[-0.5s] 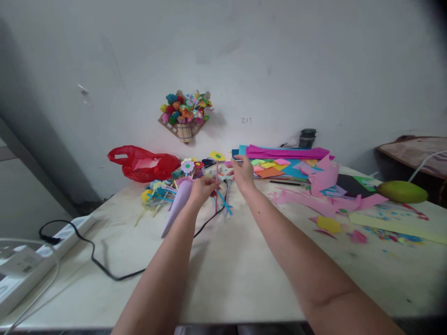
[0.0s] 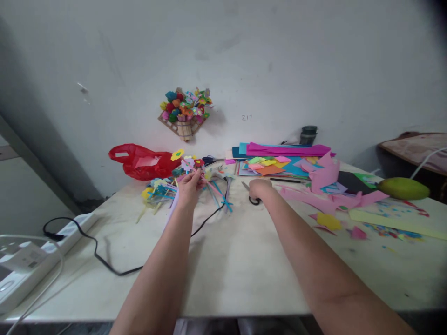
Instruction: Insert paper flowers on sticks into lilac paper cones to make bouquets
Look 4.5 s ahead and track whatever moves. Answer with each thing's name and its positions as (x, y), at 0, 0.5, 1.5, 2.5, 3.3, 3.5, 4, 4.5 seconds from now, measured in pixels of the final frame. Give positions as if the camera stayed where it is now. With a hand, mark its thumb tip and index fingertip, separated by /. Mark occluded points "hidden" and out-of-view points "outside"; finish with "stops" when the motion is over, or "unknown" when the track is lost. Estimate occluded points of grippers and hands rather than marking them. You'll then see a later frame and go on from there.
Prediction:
yellow paper flower on pink stick: (184, 161) (167, 168) (166, 173) (170, 173) (171, 173) (172, 173) (176, 171) (174, 170)
black-handled scissors: (251, 194) (246, 188) (222, 188) (221, 187) (222, 186) (223, 186) (224, 186) (230, 179)
left hand: (201, 171)/(201, 175) (190, 170)/(190, 175) (191, 170)/(189, 176) (195, 171)/(193, 174) (196, 171)/(193, 176) (197, 171)/(193, 176) stops
right hand: (249, 196)/(249, 190) (250, 192)/(249, 191) (220, 192)/(220, 192) (216, 190)/(221, 191) (218, 192)/(223, 192) (220, 192)/(225, 192) (219, 190)/(228, 192) (224, 183)/(232, 186)

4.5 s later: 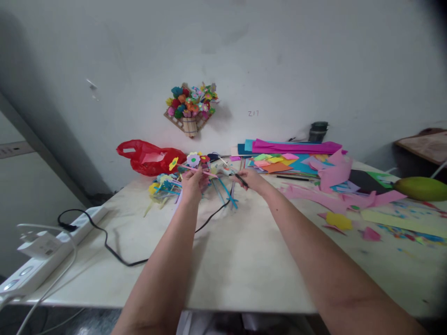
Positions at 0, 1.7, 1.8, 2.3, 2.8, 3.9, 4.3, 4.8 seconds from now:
lilac paper cone bouquet: (194, 168) (194, 168) (194, 168) (194, 178) (192, 167) (193, 162) (195, 163) (196, 165)
yellow paper flower on pink stick: (180, 166) (230, 166) (235, 164) (239, 159) (244, 149) (245, 138) (241, 138) (241, 139)
black-handled scissors: (236, 175) hidden (261, 190) stops
left hand: (204, 167)/(202, 172) (227, 183)/(222, 185) (219, 176)/(212, 181) (203, 185)/(186, 182) (197, 177)/(183, 175) (201, 173)/(194, 171) stops
right hand: (229, 179)/(237, 182) (228, 166)/(233, 172) (232, 164)/(235, 169) (234, 159)/(236, 162) (237, 148)/(238, 154) (235, 138)/(236, 144) (229, 141)/(229, 148) (227, 143)/(230, 149)

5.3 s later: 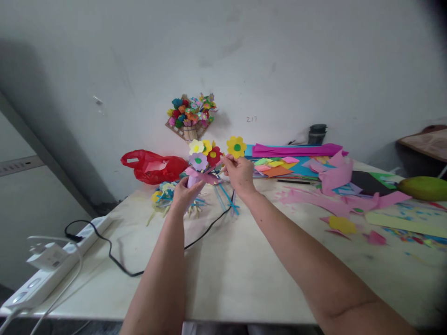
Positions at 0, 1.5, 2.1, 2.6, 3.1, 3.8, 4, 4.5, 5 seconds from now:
yellow paper flower on pink stick: (235, 149) (230, 155) (227, 159) (224, 163) (222, 166) (218, 169) (218, 174) (216, 177) hidden
right hand: (222, 156)/(223, 163) (215, 164)/(216, 163) (215, 166)/(222, 148) (213, 168)/(215, 156) (212, 170)/(214, 156) (208, 173)/(210, 156) (208, 173)/(214, 150) (206, 176)/(205, 162) (217, 176)/(216, 164)

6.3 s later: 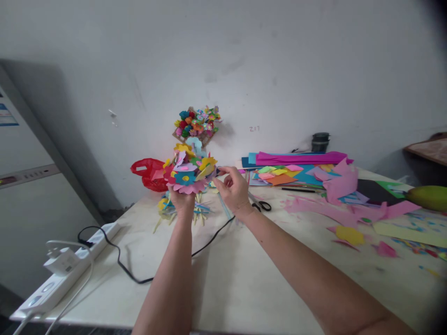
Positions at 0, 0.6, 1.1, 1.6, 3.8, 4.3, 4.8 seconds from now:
lilac paper cone bouquet: (189, 175) (190, 176) (178, 177) (164, 179) hidden (211, 177) (207, 175)
right hand: (215, 179)/(218, 171) (209, 184)/(212, 180) (205, 190)/(207, 193) (213, 184)/(213, 181) unknown

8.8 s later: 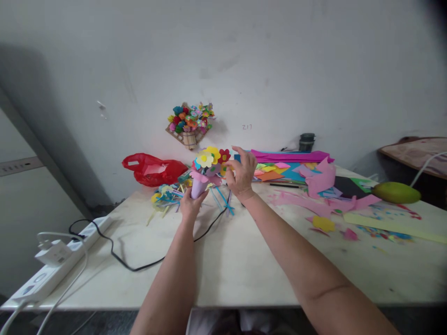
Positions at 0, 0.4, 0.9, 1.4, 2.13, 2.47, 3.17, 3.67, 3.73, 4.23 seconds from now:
right hand: (229, 166)/(225, 166) (218, 170)/(217, 174) (208, 176)/(209, 175) (205, 175)/(211, 178) (207, 178)/(211, 173) (213, 179)/(215, 174) (218, 183)/(218, 176) (207, 189)/(204, 189) (207, 188)/(205, 189) (218, 185)/(218, 185)

